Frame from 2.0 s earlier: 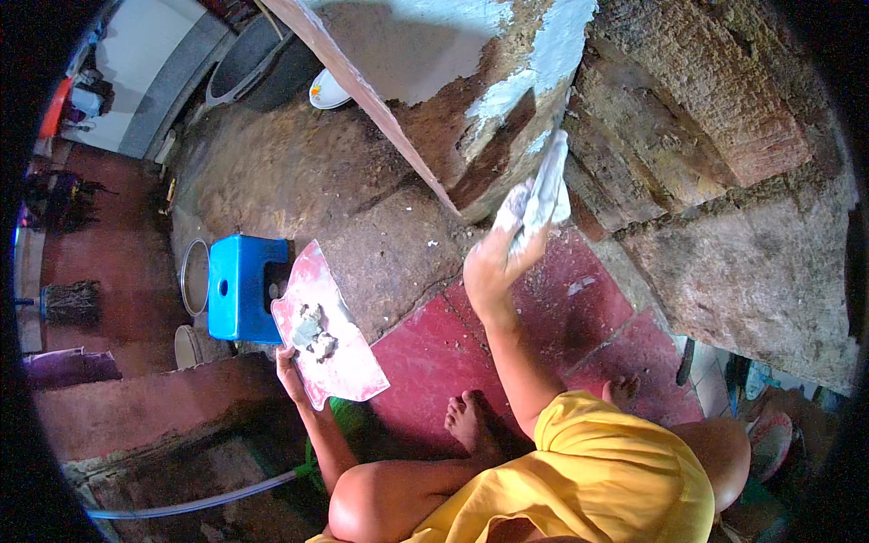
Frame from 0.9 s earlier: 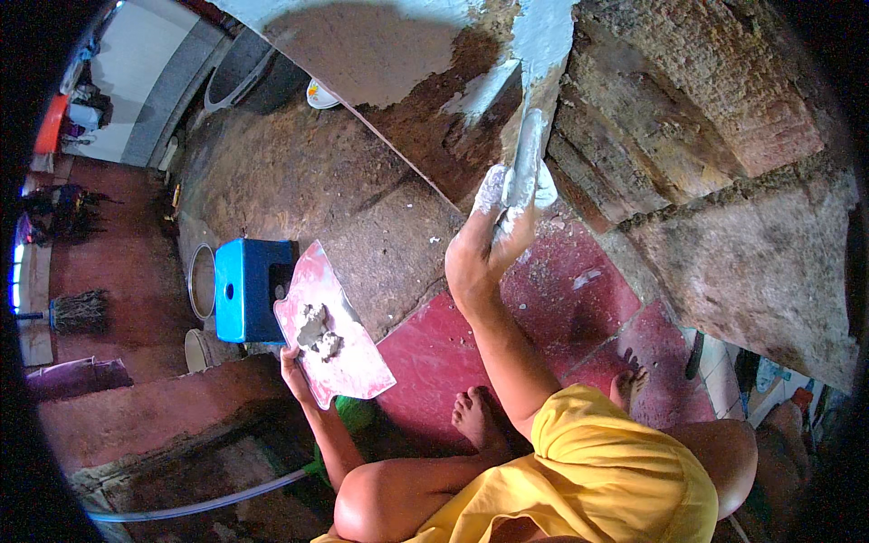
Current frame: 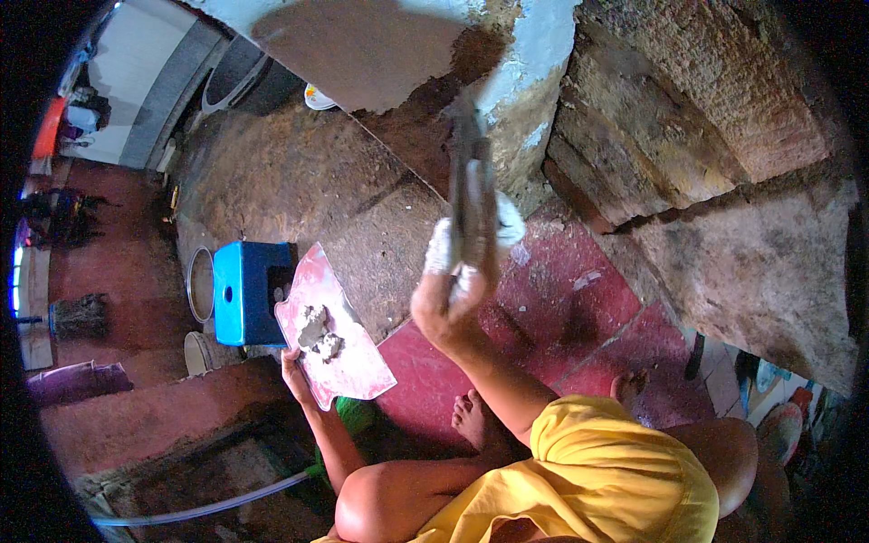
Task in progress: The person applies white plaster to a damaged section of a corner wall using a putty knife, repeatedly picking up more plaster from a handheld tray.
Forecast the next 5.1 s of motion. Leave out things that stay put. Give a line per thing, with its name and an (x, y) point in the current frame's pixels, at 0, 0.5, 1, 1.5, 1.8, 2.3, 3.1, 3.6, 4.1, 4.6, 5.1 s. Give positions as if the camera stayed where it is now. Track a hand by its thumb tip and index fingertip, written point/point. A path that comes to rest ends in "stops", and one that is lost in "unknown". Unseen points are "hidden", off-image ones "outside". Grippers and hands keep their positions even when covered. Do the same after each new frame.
flat metal putty knife: (470, 170) (501, 146) (429, 258) (355, 308) (402, 316) (382, 338) (426, 313) (416, 346) (606, 152) (574, 136) (550, 121)
pink plastic plaster tray: (331, 334) (330, 333) (341, 326) (340, 343) (311, 341) (308, 342) (378, 372) (368, 350) stops
left hand: (295, 351)/(302, 333) (289, 349)/(300, 333) (302, 346)/(306, 339) (300, 357)/(312, 333) (279, 364)/(285, 330) (276, 367)/(280, 346) (343, 352)/(348, 349) (329, 346)/(335, 346) (331, 354)/(339, 345) stops
right hand: (447, 233)/(464, 188) (473, 194)/(492, 160) (444, 303)/(437, 266) (408, 325)/(388, 313) (449, 327)/(433, 316) (413, 353)/(394, 338) (427, 295)/(417, 281) (433, 315)/(406, 278) (618, 220)/(645, 181) (539, 214)/(569, 181) (512, 198)/(553, 172)

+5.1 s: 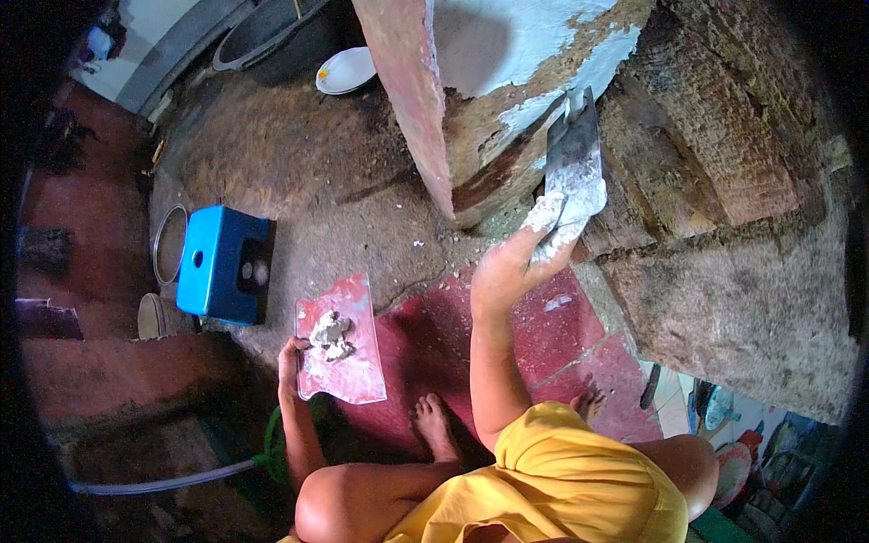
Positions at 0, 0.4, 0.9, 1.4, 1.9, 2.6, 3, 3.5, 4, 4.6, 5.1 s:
flat metal putty knife: (574, 156) (546, 143) (500, 141) (546, 188) (403, 283) (460, 294) (634, 184) (592, 161) (565, 153) (502, 168) (547, 164)
pink plastic plaster tray: (341, 341) (341, 341) (340, 341) (345, 339) (345, 329) (314, 321) (307, 323) stops
left hand: (304, 344)/(317, 330) (305, 344)/(319, 330) (306, 343)/(318, 330) (305, 342)/(313, 333) (300, 332)/(312, 319) (275, 336)/(289, 307) (276, 339)/(287, 318) stops
right hand: (531, 214)/(566, 199) (496, 191)/(536, 168) (440, 178)/(486, 155) (503, 261)/(536, 233) (439, 297)/(415, 289) (481, 304)/(470, 296) (589, 260)/(618, 247) (556, 214)/(576, 198) (538, 190)/(559, 166) (466, 213)/(486, 183) (506, 206)/(525, 198)

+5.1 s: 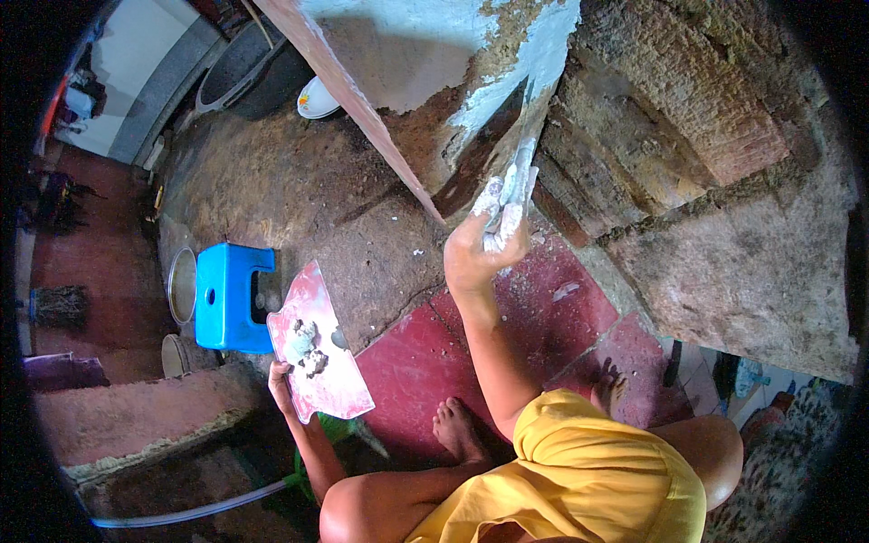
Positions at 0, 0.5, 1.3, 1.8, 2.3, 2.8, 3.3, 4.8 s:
flat metal putty knife: (521, 152) (472, 165) (511, 172) (433, 180) (506, 144) (425, 286) (377, 297) (399, 320)
pink plastic plaster tray: (316, 348) (315, 349) (317, 348) (318, 348) (318, 349) (327, 343) (329, 351) (342, 356)
left hand: (283, 362)/(292, 344) (285, 366)/(293, 343) (287, 366)/(293, 344) (285, 364)/(293, 340) (287, 366)/(294, 341) (287, 353)/(294, 338) (284, 359)/(289, 341) (308, 362)/(318, 349)
right hand: (487, 202)/(504, 190) (448, 216)/(466, 190) (490, 219)/(501, 201) (410, 244)/(421, 202) (468, 205)/(480, 197) (456, 312)/(456, 295) (421, 327)/(417, 318) (413, 299)/(402, 278)

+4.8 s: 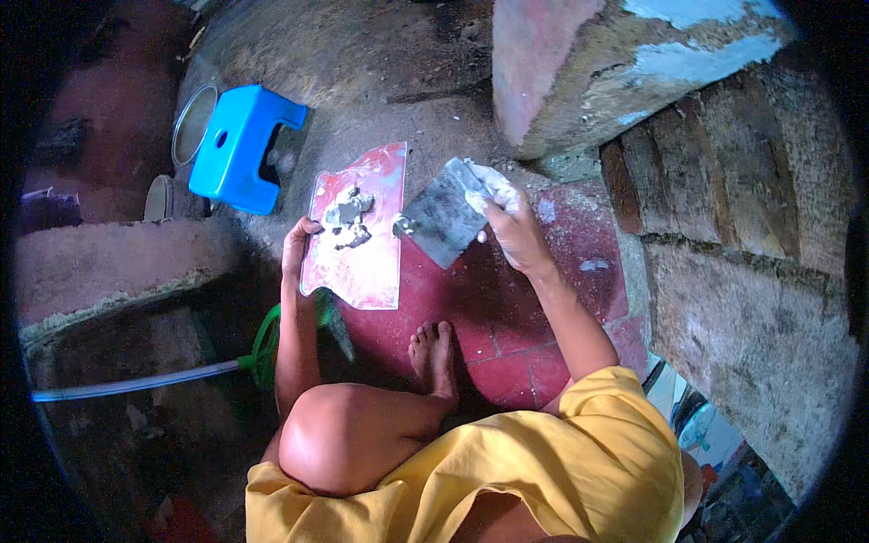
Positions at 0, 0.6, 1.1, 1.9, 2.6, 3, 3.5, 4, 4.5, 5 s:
flat metal putty knife: (448, 212) (466, 203) (473, 190) (673, 144) (619, 116) (678, 130) (665, 112) (690, 120) (688, 149) (676, 113)
left hand: (317, 222)/(334, 211) (328, 223)/(357, 204) (322, 222)/(341, 206) (314, 230)/(332, 210) (315, 230)/(334, 210) (314, 232)/(334, 210) (314, 233)/(332, 210) (313, 232)/(335, 211) (317, 230)/(339, 208) (314, 228)/(331, 214)
right hand: (477, 197)/(471, 171) (492, 194)/(490, 168) (505, 188)/(506, 160) (637, 173)/(667, 155) (576, 156)/(608, 138) (641, 159)/(664, 151) (621, 143)/(650, 125) (636, 162)/(671, 151) (643, 177)/(667, 166) (636, 143)/(663, 123)

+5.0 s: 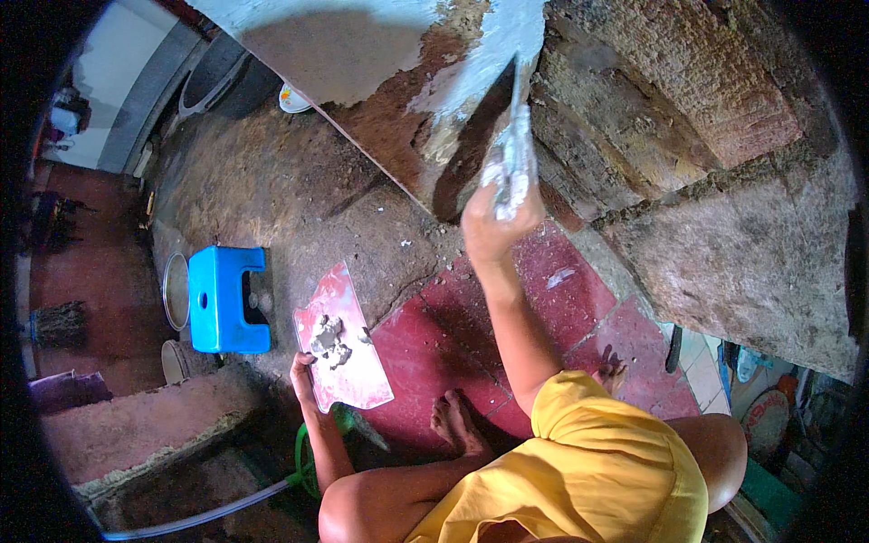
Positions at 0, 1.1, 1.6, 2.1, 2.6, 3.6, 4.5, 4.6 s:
flat metal putty knife: (517, 122) (538, 78) (551, 74) (548, 80) (535, 122) (534, 97) (490, 133) (492, 126)
right hand: (497, 175)/(511, 141) (513, 135)/(531, 100) (527, 133)/(550, 97) (526, 146)/(542, 112) (510, 182)/(539, 146) (498, 144)/(522, 107) (449, 199)/(472, 159) (450, 195)/(476, 155)

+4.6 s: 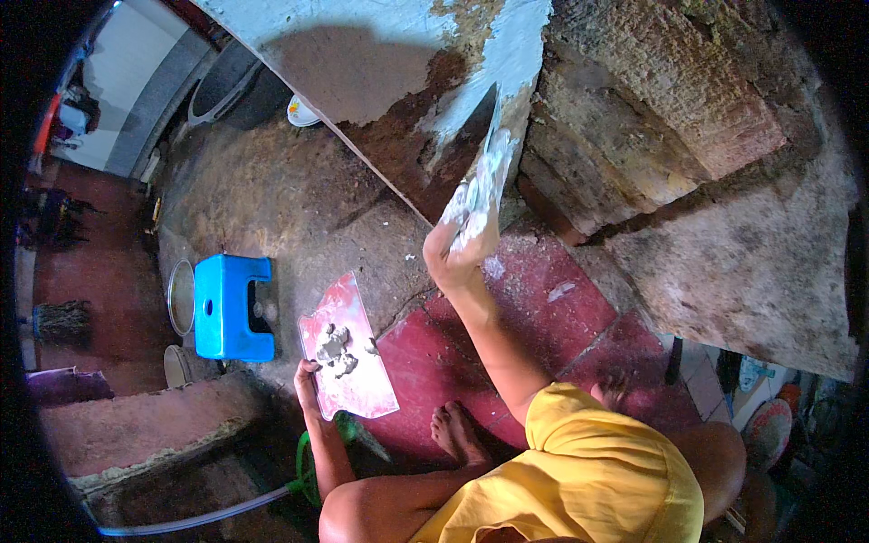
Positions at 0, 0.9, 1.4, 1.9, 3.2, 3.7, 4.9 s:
flat metal putty knife: (496, 147) (505, 148) (505, 150) (480, 302) (340, 267) (380, 326) (399, 331)
pink plastic plaster tray: (345, 350) (347, 349) (347, 349) (344, 347) (318, 373) (328, 366) (395, 366)
left hand: (314, 367)/(325, 346) (315, 367)/(327, 344) (315, 366)/(326, 345) (309, 366)/(311, 362) (268, 364)/(274, 357) (289, 369)/(302, 351) (348, 338)/(363, 335)
right hand: (456, 212)/(480, 175) (461, 217)/(487, 182) (468, 212)/(488, 178) (466, 317)/(466, 302) (350, 248)/(319, 219) (384, 307)/(373, 294) (414, 323)/(376, 295)

